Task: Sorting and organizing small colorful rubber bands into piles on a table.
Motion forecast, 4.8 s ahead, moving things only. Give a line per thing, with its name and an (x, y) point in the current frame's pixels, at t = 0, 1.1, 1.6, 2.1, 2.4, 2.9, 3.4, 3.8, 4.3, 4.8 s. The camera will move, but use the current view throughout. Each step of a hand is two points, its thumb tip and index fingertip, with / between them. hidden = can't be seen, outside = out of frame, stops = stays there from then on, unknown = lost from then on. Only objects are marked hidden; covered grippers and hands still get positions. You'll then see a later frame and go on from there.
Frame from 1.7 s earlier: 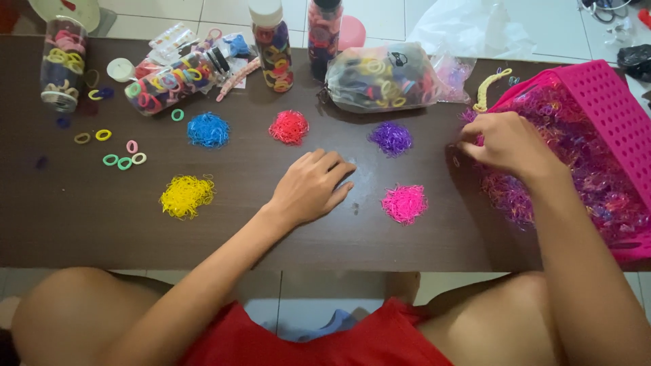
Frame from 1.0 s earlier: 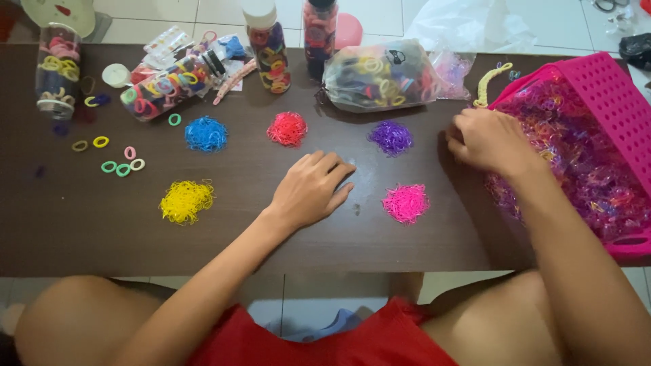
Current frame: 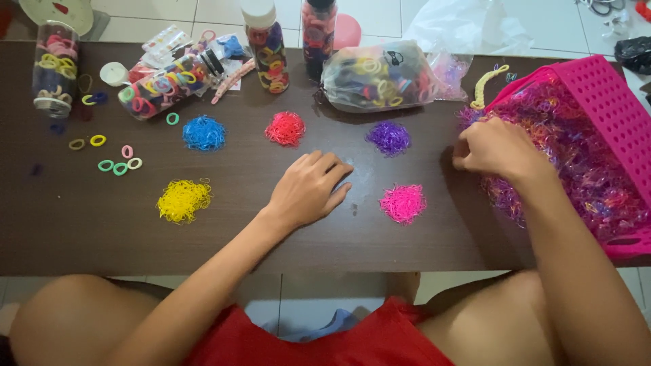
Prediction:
small purple rubber band: hidden hidden (414, 139) (400, 126) hidden hidden hidden hidden hidden hidden
left hand: (347, 183)/(348, 168) (347, 181)/(348, 166) (349, 181)/(346, 168) (348, 181)/(346, 168) (346, 181)/(346, 166) (344, 180)/(346, 165) (345, 180)/(346, 167) (344, 180)/(345, 166) (347, 182)/(346, 168) (352, 191)/(352, 189)
right hand: (465, 166)/(467, 162) (457, 163)/(459, 157) (423, 148)/(421, 134) (423, 133)/(405, 128) (469, 130)/(447, 113) (478, 147)/(469, 134) (485, 146)/(480, 145) (461, 122)/(460, 119) (440, 142)/(458, 137) (369, 194)/(363, 184)

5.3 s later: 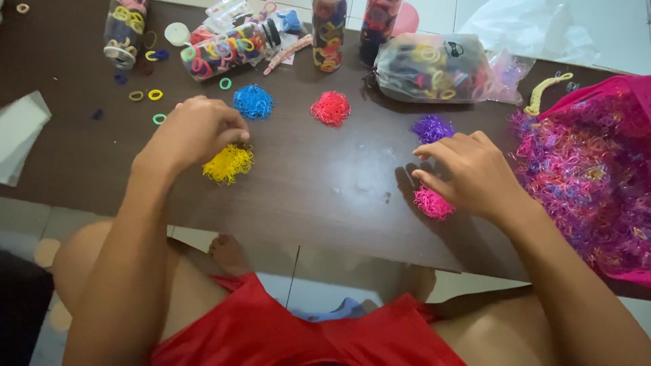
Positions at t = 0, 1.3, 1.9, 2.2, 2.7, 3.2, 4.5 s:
left hand: (240, 137)/(240, 135) (318, 189)/(300, 174) (318, 190)/(300, 175) (317, 190)/(299, 176) (315, 189)/(299, 175) (318, 190)/(300, 175) (414, 179)/(417, 170)
right hand: (422, 171)/(420, 156) (563, 160)/(559, 152) (544, 161)/(548, 156) (541, 164)/(543, 158) (507, 147)/(508, 143) (519, 137)/(512, 127) (424, 178)/(431, 175)

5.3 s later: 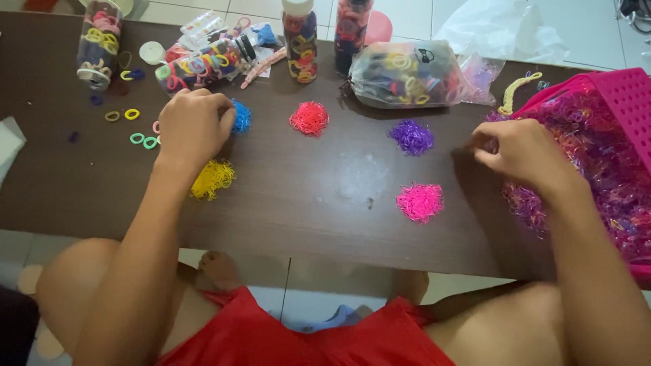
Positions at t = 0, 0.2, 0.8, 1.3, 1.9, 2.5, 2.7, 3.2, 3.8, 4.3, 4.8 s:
small red rubber band: hidden hidden hidden hidden hidden hidden hidden hidden (430, 144) (383, 167) hidden
left hand: (225, 108)/(225, 107) (235, 107)/(232, 105) (297, 132)/(300, 125) (333, 173)/(331, 165) (334, 175)/(332, 167) (334, 172)/(332, 164) (334, 171)/(332, 164) (335, 170)/(333, 164) (348, 172)/(348, 155) (380, 168)/(378, 164) (306, 110)/(302, 112)
right hand: (485, 156)/(475, 141) (487, 150)/(477, 140) (476, 144)/(471, 135) (472, 148)/(473, 133) (496, 134)/(492, 130) (490, 128)/(491, 115) (481, 126)/(486, 113) (494, 122)/(493, 115) (437, 146)/(436, 140) (390, 169)/(388, 169) (412, 158)/(410, 148)

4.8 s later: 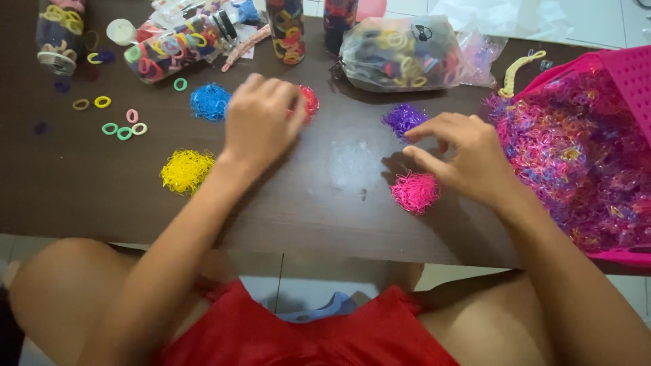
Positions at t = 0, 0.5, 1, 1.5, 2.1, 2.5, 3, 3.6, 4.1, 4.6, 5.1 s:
small purple rubber band: hidden hidden hidden hidden (451, 108) (435, 107) (423, 116) hidden hidden hidden hidden
left hand: (298, 97)/(294, 100) (298, 101)/(294, 95) (364, 174)/(347, 172) (361, 174)/(347, 170) (362, 174)/(347, 170) (362, 171)/(342, 176) stops
right hand: (411, 150)/(409, 139) (489, 108)/(485, 104) (495, 114)/(494, 101) (482, 116)/(491, 101) (460, 112)/(458, 108) (443, 115)/(441, 108) (431, 121)/(431, 117) (389, 141)/(401, 100) (382, 132)/(386, 104) (385, 126)/(385, 118) (384, 118)/(387, 114)

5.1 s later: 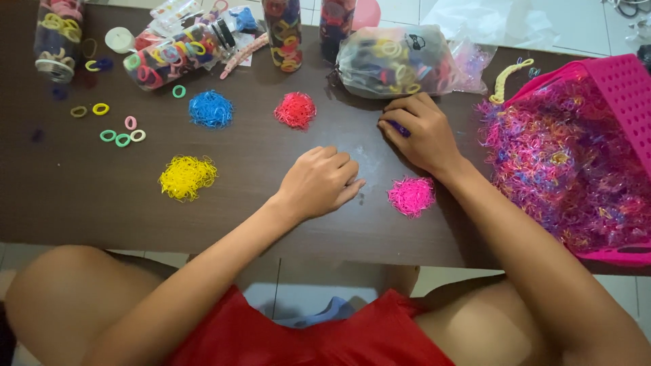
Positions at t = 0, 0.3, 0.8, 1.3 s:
right hand: (382, 121)/(384, 118) (390, 148)/(402, 108) (384, 144)/(387, 115) (383, 121)/(387, 112)

